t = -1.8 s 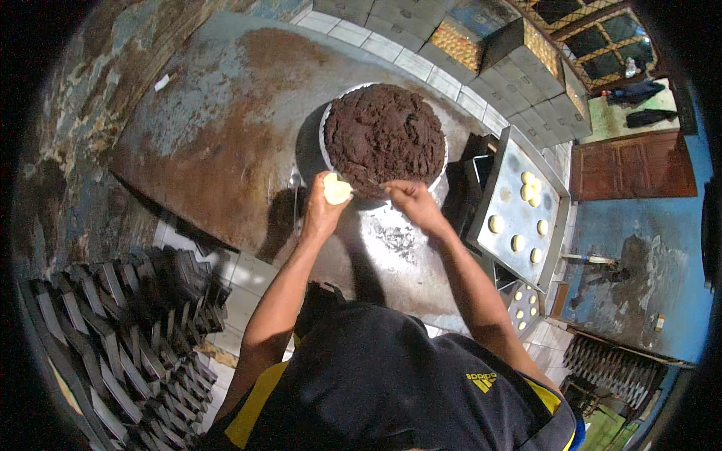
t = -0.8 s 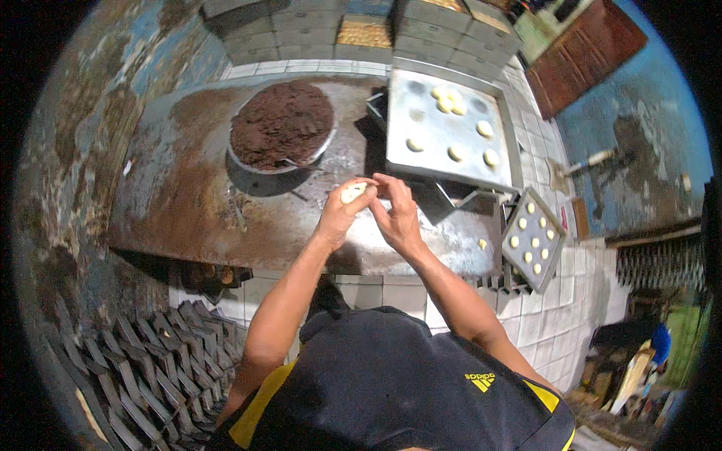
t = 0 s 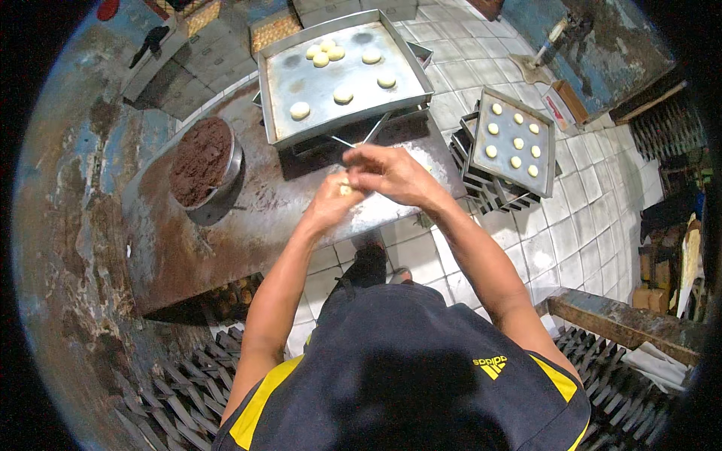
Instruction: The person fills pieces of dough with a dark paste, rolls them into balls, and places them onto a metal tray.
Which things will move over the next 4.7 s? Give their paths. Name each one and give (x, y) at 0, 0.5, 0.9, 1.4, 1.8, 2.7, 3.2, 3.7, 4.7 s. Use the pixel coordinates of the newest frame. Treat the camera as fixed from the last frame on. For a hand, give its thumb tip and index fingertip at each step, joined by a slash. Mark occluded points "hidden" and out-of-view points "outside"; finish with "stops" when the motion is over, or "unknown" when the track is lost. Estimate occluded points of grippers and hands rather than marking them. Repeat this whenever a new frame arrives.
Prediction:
pale dough ball: (346, 186) (355, 103) (359, 68) (363, 36) stops
pale dough ball: (336, 53) (336, 53) (336, 53) (337, 52) (339, 101) (243, 235) (185, 235) (188, 183) (254, 193)
metal spoon: (229, 204) (229, 204) (229, 204) (229, 204) (229, 204) (229, 204) (217, 193) (206, 183) (226, 189)
left hand: (364, 175)/(366, 165) (339, 75)/(342, 75) (308, 96)/(307, 84) (307, 101)/(307, 92) (337, 103)/(351, 103) (263, 230)/(246, 219) (203, 228)/(194, 224) (206, 179)/(191, 179) (266, 173)/(270, 161)
right hand: (360, 171)/(356, 149) (346, 76)/(341, 91) (361, 45)/(363, 36) (348, 51)/(355, 54) (350, 111)/(359, 98) (245, 191)/(238, 180) (228, 184)/(232, 179) (216, 189)/(211, 185) (279, 179)/(292, 153)

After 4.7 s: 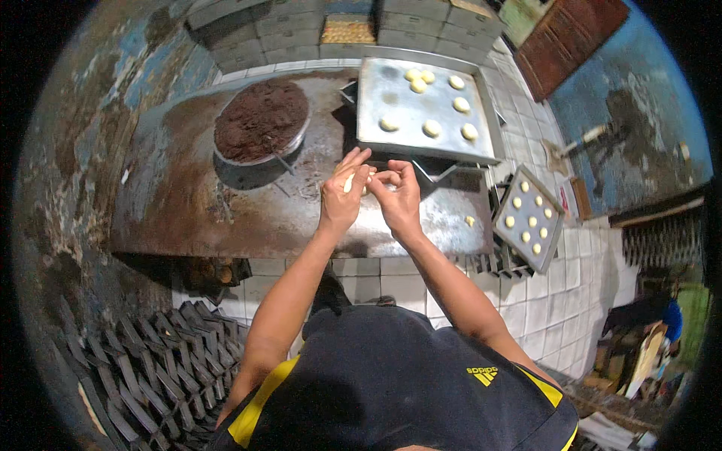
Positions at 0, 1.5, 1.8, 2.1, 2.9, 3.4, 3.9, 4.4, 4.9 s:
pale dough ball: (354, 183) (394, 97) stops
pale dough ball: (419, 86) (419, 86) (419, 86) (422, 89) (371, 195) (263, 207) (222, 187) (245, 148) (266, 160)
metal spoon: (283, 163) (283, 163) (283, 163) (283, 163) (283, 163) (283, 154) (270, 155) (258, 155) (269, 162)
left hand: (370, 169)/(370, 159) (369, 100)/(359, 94) (350, 113)/(346, 107) (368, 116)/(367, 110) (351, 186)/(355, 191) (277, 209)/(264, 197) (232, 186)/(219, 182) (246, 149)/(238, 141) (291, 165)/(280, 155)
right hand: (372, 179)/(390, 161) (388, 102)/(394, 95) (378, 99)/(380, 95) (422, 86)/(431, 89) (375, 194)/(371, 184) (288, 164)/(299, 167) (254, 164)/(256, 164) (276, 168)/(265, 156) (285, 171)/(268, 152)

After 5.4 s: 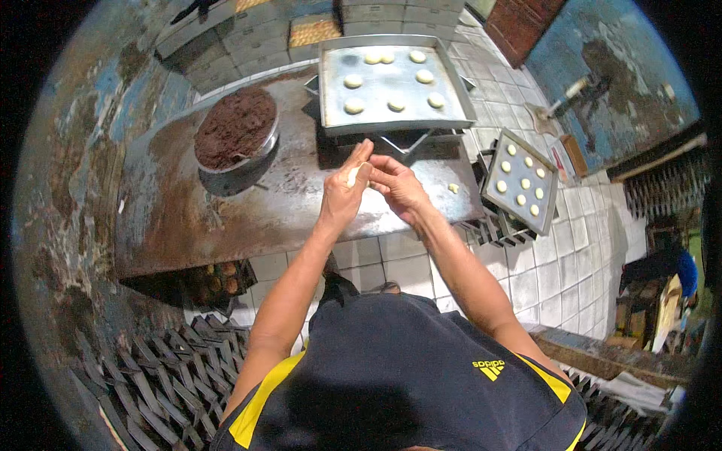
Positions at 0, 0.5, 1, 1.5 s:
pale dough ball: (355, 176) (408, 171) (383, 112) hidden
left hand: (370, 167)/(359, 143) (390, 149)/(407, 142) (379, 98)/(387, 100) (341, 97)/(345, 86)
right hand: (368, 171)/(367, 164) (397, 176)/(405, 162) (389, 99)/(375, 109) (378, 92)/(379, 80)

